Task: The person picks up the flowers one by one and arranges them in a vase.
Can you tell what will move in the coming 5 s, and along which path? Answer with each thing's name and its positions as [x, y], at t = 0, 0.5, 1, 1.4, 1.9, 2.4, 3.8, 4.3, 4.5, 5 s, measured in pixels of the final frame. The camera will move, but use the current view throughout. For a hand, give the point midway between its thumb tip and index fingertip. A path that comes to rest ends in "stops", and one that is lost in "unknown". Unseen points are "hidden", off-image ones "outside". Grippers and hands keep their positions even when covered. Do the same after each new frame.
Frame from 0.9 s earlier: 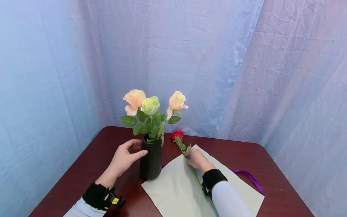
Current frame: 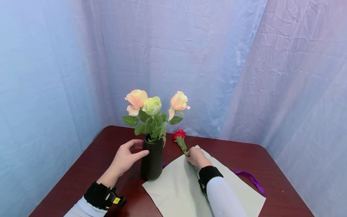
red rose with a long green stem: [186, 154] [186, 153] [186, 151] [189, 149] [193, 144] [201, 139] [224, 131] [226, 127] [228, 125] [226, 123]
right hand: [190, 158] [191, 157] [188, 157] [189, 153] [192, 147] [198, 142] [221, 131] [223, 127] [223, 126] [221, 124]

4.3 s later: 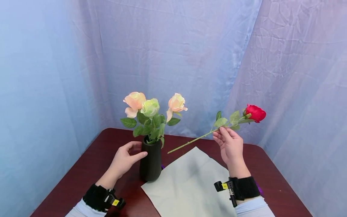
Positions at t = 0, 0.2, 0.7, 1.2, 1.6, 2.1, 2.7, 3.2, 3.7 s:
red rose with a long green stem: [223, 127] [224, 126] [223, 124] [220, 122] [217, 121] [210, 117] [197, 117] [185, 118] [183, 117]
right hand: [220, 128] [220, 127] [218, 125] [214, 123] [212, 120] [205, 118] [192, 119] [182, 120] [180, 119]

